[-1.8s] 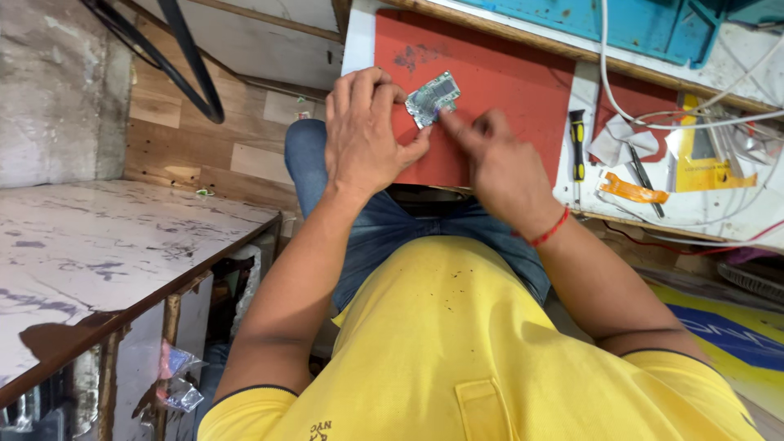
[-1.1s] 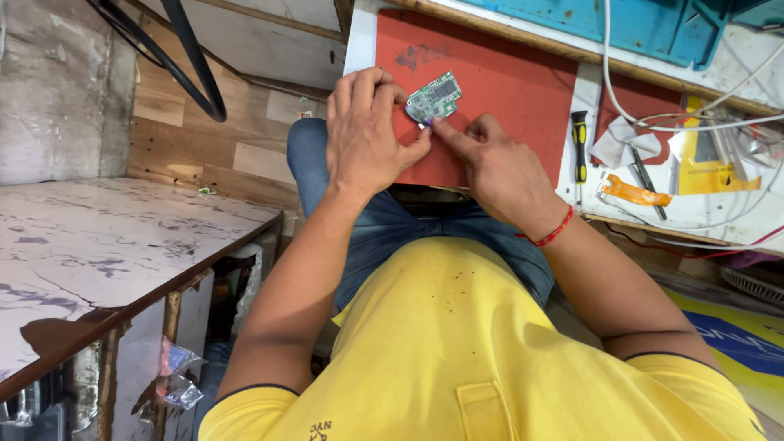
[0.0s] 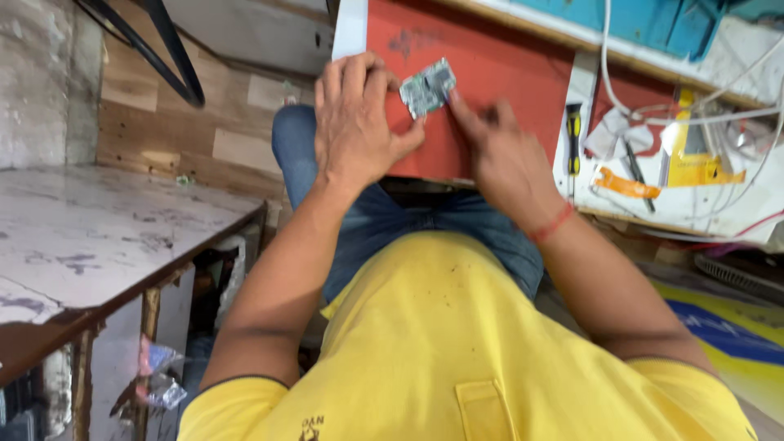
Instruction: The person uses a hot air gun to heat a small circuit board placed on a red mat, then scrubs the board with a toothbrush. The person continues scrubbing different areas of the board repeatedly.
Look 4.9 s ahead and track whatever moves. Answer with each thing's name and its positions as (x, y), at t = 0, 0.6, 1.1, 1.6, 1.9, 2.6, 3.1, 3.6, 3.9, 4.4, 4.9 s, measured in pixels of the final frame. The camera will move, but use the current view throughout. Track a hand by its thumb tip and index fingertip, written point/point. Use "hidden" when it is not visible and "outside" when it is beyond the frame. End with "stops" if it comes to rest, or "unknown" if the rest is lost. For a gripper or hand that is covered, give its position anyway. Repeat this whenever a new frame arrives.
purple toothbrush: (442, 86) (446, 81) (442, 87) (433, 66) (429, 74) (443, 59) (438, 63) (430, 74) (416, 96) (420, 94) (426, 100)
right hand: (480, 135)/(450, 89) (477, 120)/(446, 72) (478, 134)/(450, 95) (474, 128)/(444, 88) (472, 123)/(441, 82) (481, 122)/(451, 82) (477, 124)/(447, 85) (473, 127)/(441, 87) (475, 125)/(441, 88) (472, 137)/(433, 92) (459, 145)/(427, 100)

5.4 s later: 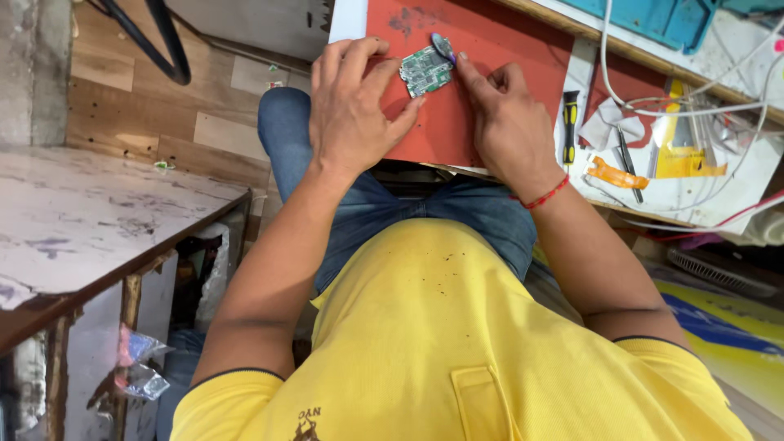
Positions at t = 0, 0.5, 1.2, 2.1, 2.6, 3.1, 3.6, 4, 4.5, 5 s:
purple toothbrush: (446, 49) (442, 41) (438, 35) (432, 52) (440, 79) (438, 63) (442, 73) (440, 73) (448, 74) (439, 37)
right hand: (482, 118)/(455, 81) (475, 108)/(451, 70) (486, 106)/(459, 62) (481, 118)/(451, 70) (481, 110)/(450, 59) (488, 123)/(460, 74) (489, 117)/(460, 71) (493, 121)/(465, 75) (492, 116)/(463, 68) (493, 115)/(461, 61)

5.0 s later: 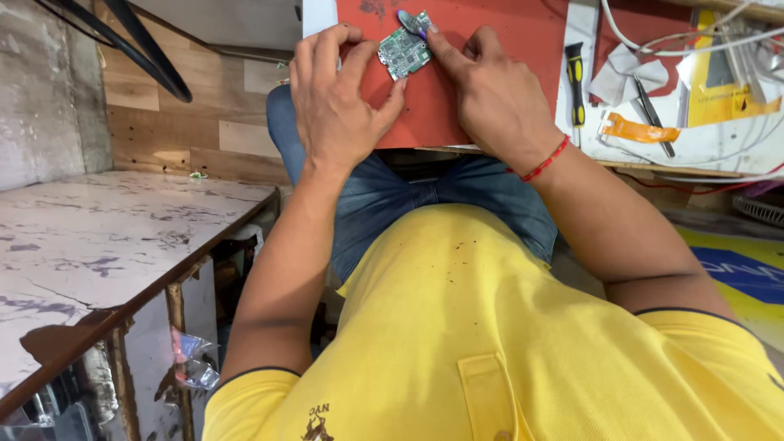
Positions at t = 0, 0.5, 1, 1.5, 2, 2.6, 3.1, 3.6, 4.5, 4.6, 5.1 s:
purple toothbrush: (413, 25) (426, 64) (408, 66) (413, 62) (402, 69) (423, 31) (416, 23) (418, 24) (405, 71) (420, 28) (415, 24)
right hand: (481, 98)/(440, 45) (476, 85)/(439, 39) (465, 97)/(432, 61) (465, 90)/(424, 51) (459, 98)/(419, 53) (466, 91)/(431, 49) (463, 83)/(428, 42) (461, 84)/(428, 45) (453, 100)/(418, 65) (463, 91)/(431, 53) (460, 86)/(427, 47)

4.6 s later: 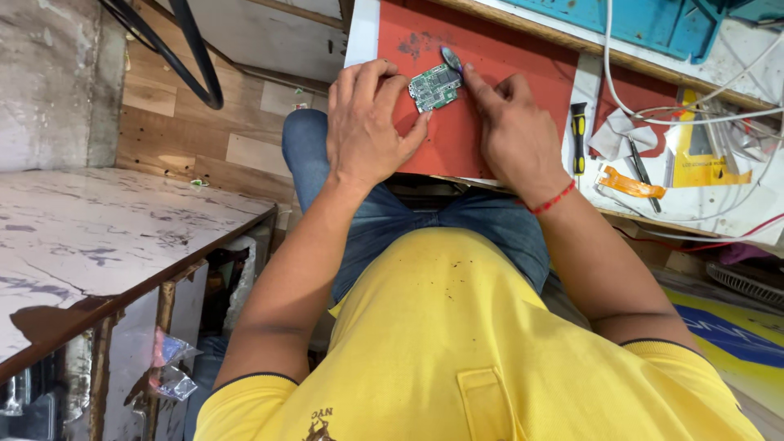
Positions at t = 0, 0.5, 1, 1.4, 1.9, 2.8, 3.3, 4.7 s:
purple toothbrush: (453, 61) (450, 58) (442, 65) (451, 85) (446, 79) (460, 62) (460, 91) (451, 60)

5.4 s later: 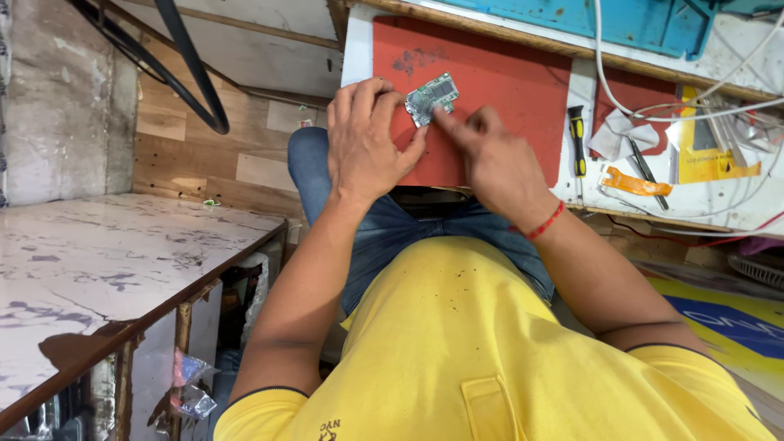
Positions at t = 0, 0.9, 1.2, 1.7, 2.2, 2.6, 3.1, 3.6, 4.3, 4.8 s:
purple toothbrush: (430, 108) (437, 93) (436, 104) (427, 113) (445, 90) (445, 113) (430, 116) (428, 110) (439, 107) (435, 97)

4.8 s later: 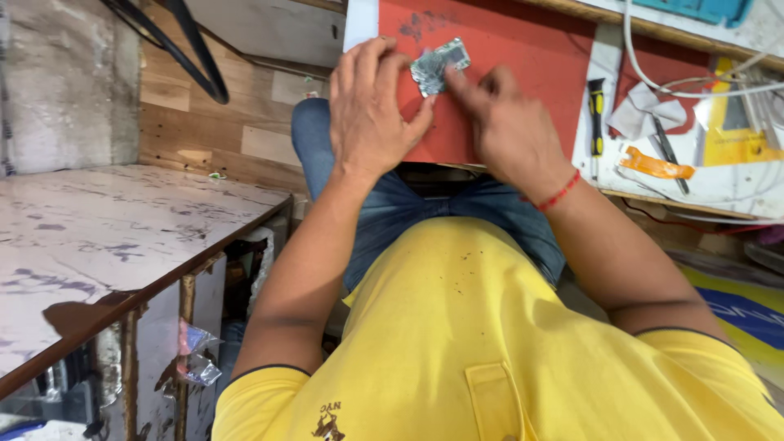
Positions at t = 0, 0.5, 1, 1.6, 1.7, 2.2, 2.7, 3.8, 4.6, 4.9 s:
purple toothbrush: (437, 65) (438, 79) (430, 57) (427, 59) (427, 58) (432, 54) (440, 30) (425, 57) (438, 66) (441, 36)
small green circuit board: (440, 66) (440, 69) (440, 58) (413, 73) (413, 73) (413, 73) (422, 53) (428, 56) (424, 53) (422, 60)
left hand: (426, 98)/(404, 58) (426, 100)/(404, 62) (427, 95)/(403, 56) (534, 415)/(558, 380) (567, 430)/(592, 392) (469, 261)/(483, 219) (418, 91)/(392, 62) stops
right hand: (483, 103)/(454, 63) (485, 108)/(454, 71) (483, 111)/(449, 69) (463, 104)/(441, 73) (459, 101)/(439, 71) (464, 105)/(437, 70) (475, 95)/(446, 57) (472, 91)/(443, 46) (474, 101)/(448, 61) (479, 101)/(448, 60)

